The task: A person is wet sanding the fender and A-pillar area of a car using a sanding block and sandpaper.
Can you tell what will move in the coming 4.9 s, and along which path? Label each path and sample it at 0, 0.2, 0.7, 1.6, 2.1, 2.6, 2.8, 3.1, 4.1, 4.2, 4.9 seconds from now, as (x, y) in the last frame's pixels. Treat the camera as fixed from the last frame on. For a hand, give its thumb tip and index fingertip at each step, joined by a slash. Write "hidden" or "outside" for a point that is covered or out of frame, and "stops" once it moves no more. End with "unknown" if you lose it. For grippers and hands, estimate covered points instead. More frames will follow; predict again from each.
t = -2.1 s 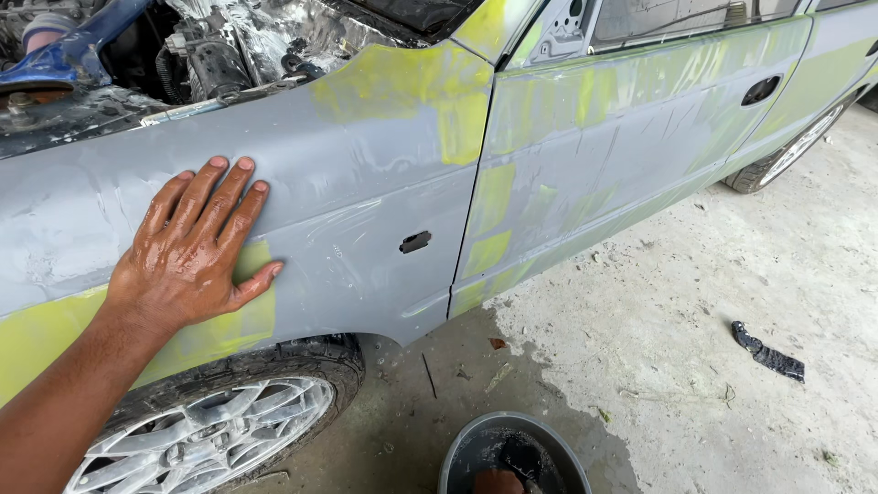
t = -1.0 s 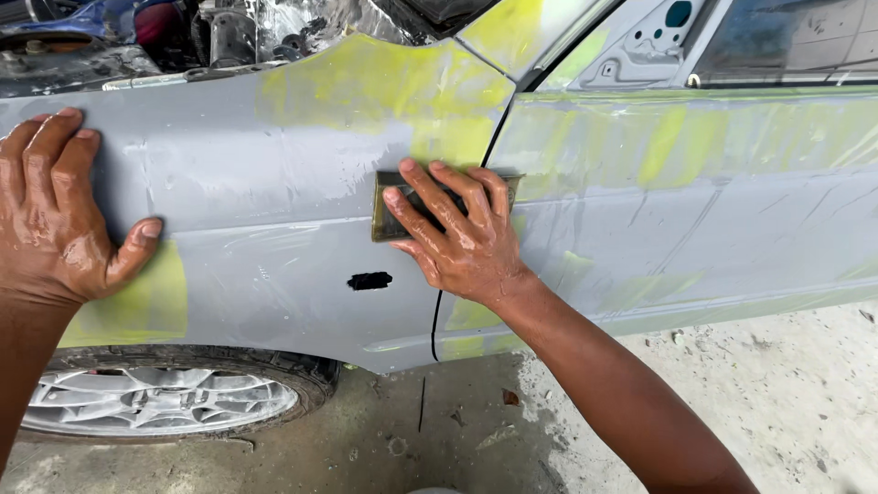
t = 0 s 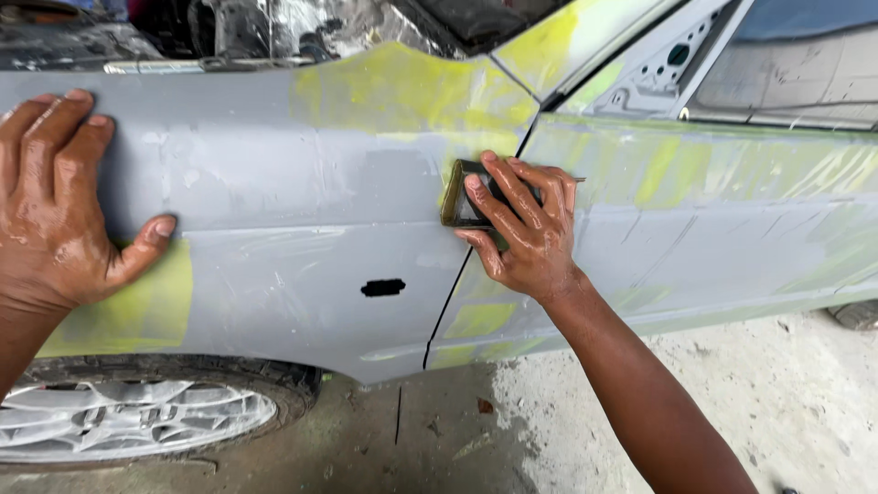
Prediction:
black sanding block wrapped in sandpaper: (497, 195) (486, 154) (464, 201) (452, 225) (462, 206) (437, 188) (437, 134) (423, 172) (449, 127) (450, 127) (458, 170)
left hand: (167, 228)/(104, 130) (166, 229)/(103, 134) (175, 229)/(107, 138) (160, 225)/(94, 135) (159, 225)/(98, 138) (149, 221)/(95, 130) (157, 221)/(97, 133) stops
right hand: (459, 232)/(469, 189) (443, 195)/(460, 138) (425, 242)/(431, 202) (420, 266)/(420, 224) (429, 248)/(430, 200) (394, 225)/(416, 171) (389, 187)/(405, 134) (369, 215)/(382, 161) (400, 165)/(419, 105) (399, 165)/(416, 106) (421, 218)/(424, 161)

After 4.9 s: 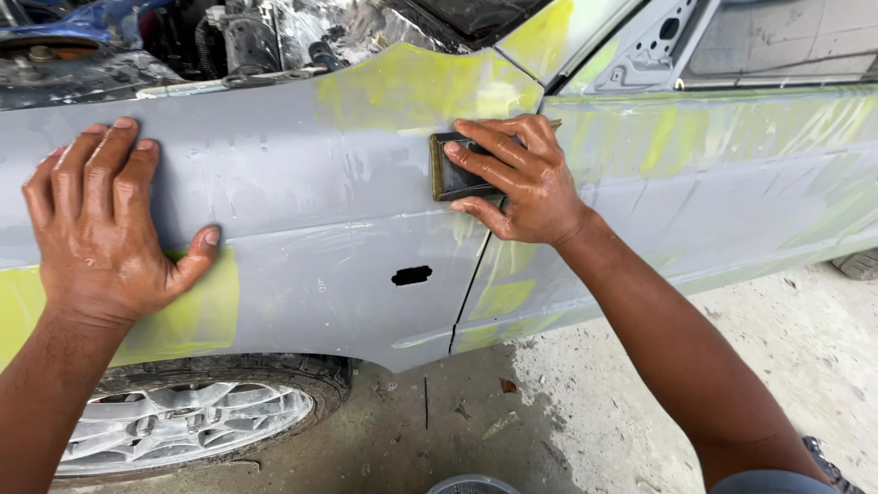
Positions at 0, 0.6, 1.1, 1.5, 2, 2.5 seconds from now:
black sanding block wrapped in sandpaper: (483, 163) (468, 214) (474, 134) (490, 124) (496, 138) (487, 183)
right hand: (451, 211)/(452, 158) (436, 257)/(437, 215) (429, 169)/(446, 120) (445, 155)/(466, 100) (457, 179)/(463, 126) (449, 228)/(455, 182)

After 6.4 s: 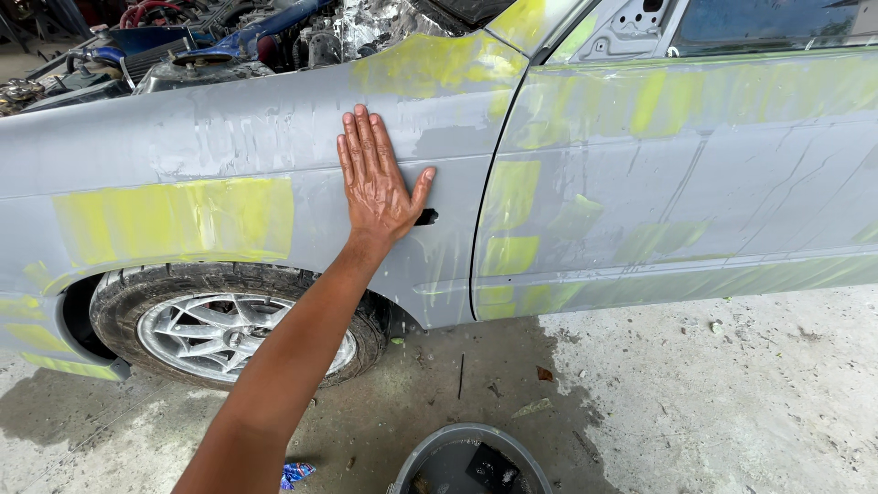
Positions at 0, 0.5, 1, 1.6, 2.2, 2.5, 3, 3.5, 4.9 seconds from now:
black sanding block wrapped in sandpaper: hidden hidden hidden (463, 55) (440, 53) (414, 57) (399, 53) (396, 42) (378, 51)
left hand: (437, 177)/(383, 125) (489, 154)/(471, 79) (302, 158)/(255, 95) (300, 154)/(258, 95) (292, 154)/(250, 94) (293, 154)/(248, 93) (288, 157)/(242, 97) stops

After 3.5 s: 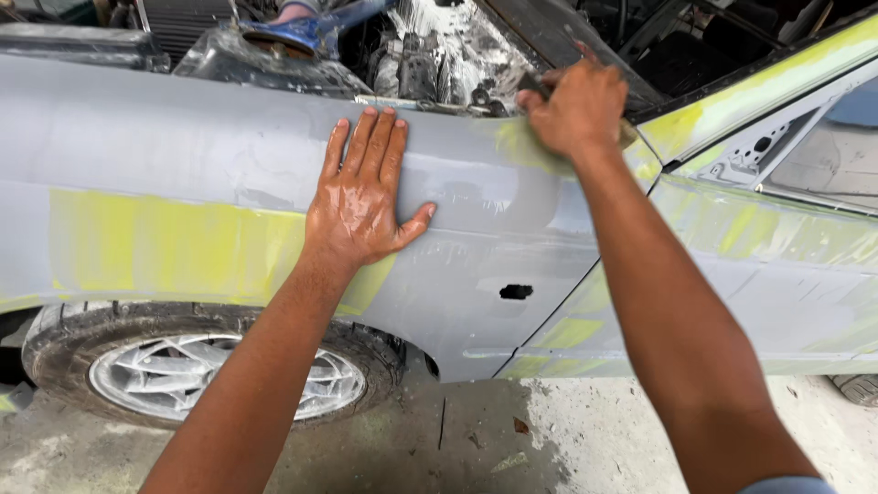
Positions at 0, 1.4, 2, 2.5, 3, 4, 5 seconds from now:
black sanding block wrapped in sandpaper: (565, 102) (559, 111) (539, 116) (576, 114) (556, 175) (600, 147) outside
left hand: (434, 202)/(402, 122) (430, 204)/(398, 123) (431, 205)/(399, 123) (431, 208)/(400, 126) (434, 206)/(403, 124) (443, 208)/(412, 126) (498, 188)/(441, 126)
right hand: (502, 96)/(532, 80) (513, 125)/(532, 95) (501, 135)/(520, 103) (529, 127)/(549, 98) (524, 197)/(543, 153) (564, 178)/(575, 134) (566, 469)/(557, 460)

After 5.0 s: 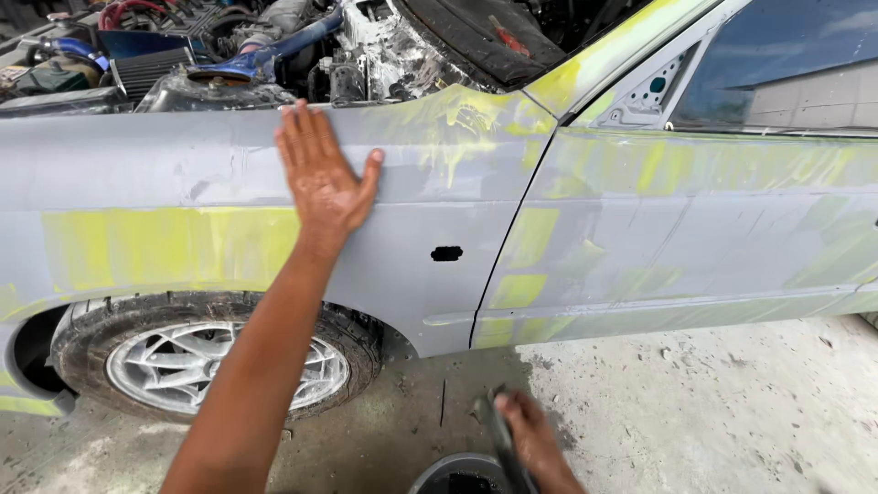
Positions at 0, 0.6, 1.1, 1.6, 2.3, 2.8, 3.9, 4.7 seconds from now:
black sanding block wrapped in sandpaper: (505, 436) (487, 466) (477, 483) (506, 466) (492, 472) (476, 464) (469, 451) (466, 434)
grey plastic water bucket: (466, 478) (466, 478) (466, 478) (466, 478) (433, 469) (423, 456) stops
left hand: (382, 161)/(322, 117) (569, 182)/(538, 116) (579, 227)/(560, 168) outside (405, 429)/(390, 427) (410, 482)/(397, 488) (538, 133)/(501, 86) (476, 444)/(458, 438)

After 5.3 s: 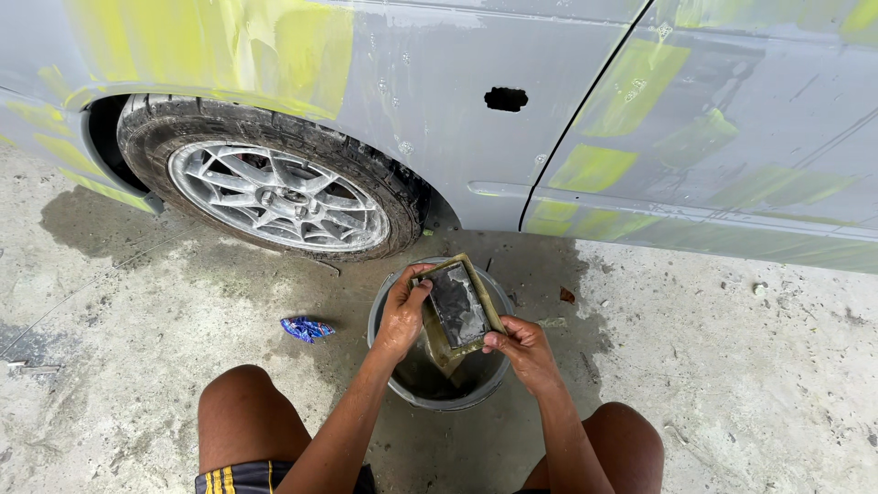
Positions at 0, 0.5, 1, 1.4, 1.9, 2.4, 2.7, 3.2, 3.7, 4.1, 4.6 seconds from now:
black sanding block wrapped in sandpaper: (458, 306) (466, 325) (438, 354) (471, 268) outside outside outside outside outside outside outside
left hand: (424, 290)/(436, 278) (449, 320)/(446, 311) (440, 336)/(426, 347) (421, 265)/(414, 253) outside outside outside outside outside outside outside
right hand: (487, 344)/(485, 340) (476, 344)/(479, 308) (437, 370)/(446, 355) (453, 279)/(469, 270) outside outside outside outside outside outside outside

